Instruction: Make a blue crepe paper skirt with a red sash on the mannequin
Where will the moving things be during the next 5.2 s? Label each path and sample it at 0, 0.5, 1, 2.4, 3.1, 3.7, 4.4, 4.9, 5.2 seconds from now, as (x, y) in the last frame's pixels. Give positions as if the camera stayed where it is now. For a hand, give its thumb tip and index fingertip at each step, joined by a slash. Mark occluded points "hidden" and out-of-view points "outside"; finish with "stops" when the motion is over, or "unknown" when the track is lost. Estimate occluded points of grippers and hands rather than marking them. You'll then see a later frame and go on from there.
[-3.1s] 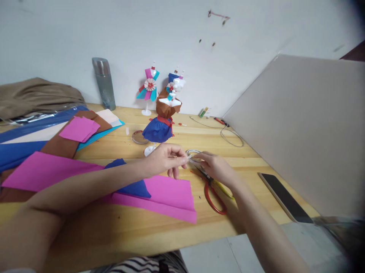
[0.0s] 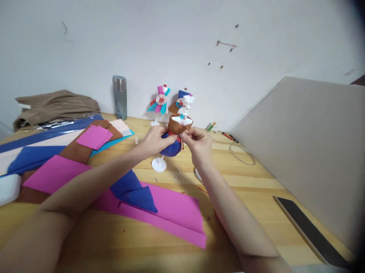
right hand: (179, 133)/(184, 137) (179, 136)/(180, 131) (181, 133)/(177, 129) (190, 136)/(190, 139) (191, 138)/(191, 139) (184, 140)/(179, 143) (184, 140)/(178, 143) (182, 140)/(177, 142) (181, 141)/(174, 140)

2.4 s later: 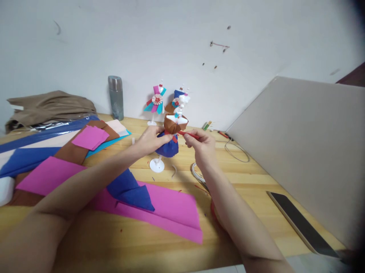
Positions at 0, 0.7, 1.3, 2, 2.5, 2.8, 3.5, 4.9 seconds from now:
right hand: (185, 135)/(185, 138) (186, 136)/(186, 137) (179, 139)/(173, 141) (178, 139)/(173, 142) (177, 138)/(172, 140) (176, 139)/(169, 139) (177, 141)/(168, 138) (174, 139)/(174, 138)

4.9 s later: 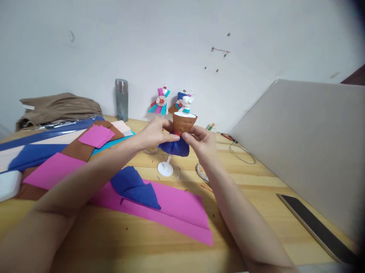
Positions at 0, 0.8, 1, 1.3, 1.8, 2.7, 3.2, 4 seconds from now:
mannequin with brown top and blue skirt: (178, 137) (177, 136) (176, 137) (174, 138) (172, 138) (174, 137) (196, 133) (202, 129)
left hand: (181, 138)/(180, 136) (182, 135)/(184, 128) (183, 131)/(184, 126) (177, 141)/(179, 134) (173, 141)/(174, 138) (174, 145)/(177, 138) (180, 137)/(179, 130) (184, 133)/(184, 130)
right hand: (181, 134)/(180, 134) (180, 135)/(177, 131) (180, 136)/(177, 131) (175, 143)/(172, 134) (176, 141)/(173, 137) (178, 142)/(174, 134) (201, 122)/(198, 122) (214, 118)/(207, 118)

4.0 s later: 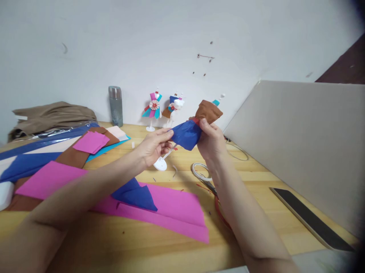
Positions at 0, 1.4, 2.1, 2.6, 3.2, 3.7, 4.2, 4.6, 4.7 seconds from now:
mannequin with brown top and blue skirt: (190, 130) (189, 130) (186, 131) (195, 127) (198, 129) (196, 125) (176, 111) stops
left hand: (175, 134)/(174, 131) (174, 130)/(172, 129) (178, 142)/(171, 129) (173, 139)/(173, 141) (176, 139)/(175, 148) (187, 156)/(183, 162) (177, 139)/(176, 146) (174, 138)/(173, 146) (175, 138)/(172, 146)
right hand: (200, 119)/(195, 119) (197, 118)/(191, 121) (194, 120)/(191, 122) (207, 114)/(200, 118) (212, 110)/(200, 118) (215, 108)/(199, 116) (211, 171)/(211, 173) (224, 205)/(218, 191) (223, 204)/(218, 191)

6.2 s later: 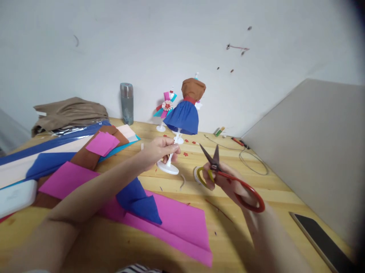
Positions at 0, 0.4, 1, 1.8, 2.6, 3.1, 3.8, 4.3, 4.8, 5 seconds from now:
mannequin with brown top and blue skirt: (185, 114) (190, 117) (195, 122) (195, 125) (189, 121) (192, 120) (195, 123) (195, 123) (186, 127) (183, 137)
red and yellow scissors: (222, 176) (212, 160) (219, 156) (218, 158) (218, 180) (222, 170) (227, 157) (226, 157) (227, 181) (233, 185)
left hand: (179, 146)/(178, 155) (180, 151)/(177, 159) (181, 155)/(178, 163) (182, 156)/(179, 164) (182, 151)/(180, 159) (184, 151)/(182, 160) (184, 153)/(182, 162) (184, 154)/(181, 163) (182, 156)/(181, 161) (181, 159)/(180, 162)
right hand: (230, 176)/(206, 172) (204, 168)/(198, 163) (212, 166)/(203, 160) (207, 168)/(208, 164) (210, 197)/(201, 180) unknown

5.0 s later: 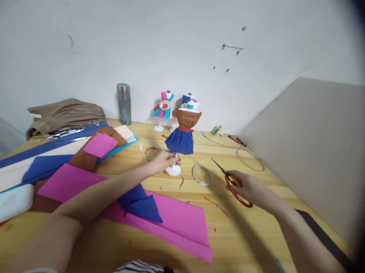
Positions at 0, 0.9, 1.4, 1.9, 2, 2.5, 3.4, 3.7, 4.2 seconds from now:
mannequin with brown top and blue skirt: (182, 136) (183, 147) (183, 150) stops
red and yellow scissors: (231, 182) (227, 207) stops
left hand: (180, 159)/(179, 162) (171, 168)/(170, 167) (167, 166)/(168, 164) (143, 118)/(134, 127) (137, 107)/(128, 123) (144, 128)/(142, 136) (167, 183)/(159, 186) (168, 192)/(161, 195) (166, 187)/(159, 191)
right hand: (227, 184)/(224, 179) (209, 170)/(212, 181) (197, 161)/(206, 177) (193, 171)/(207, 196) (180, 187)/(195, 207) (140, 252)/(151, 252) unknown

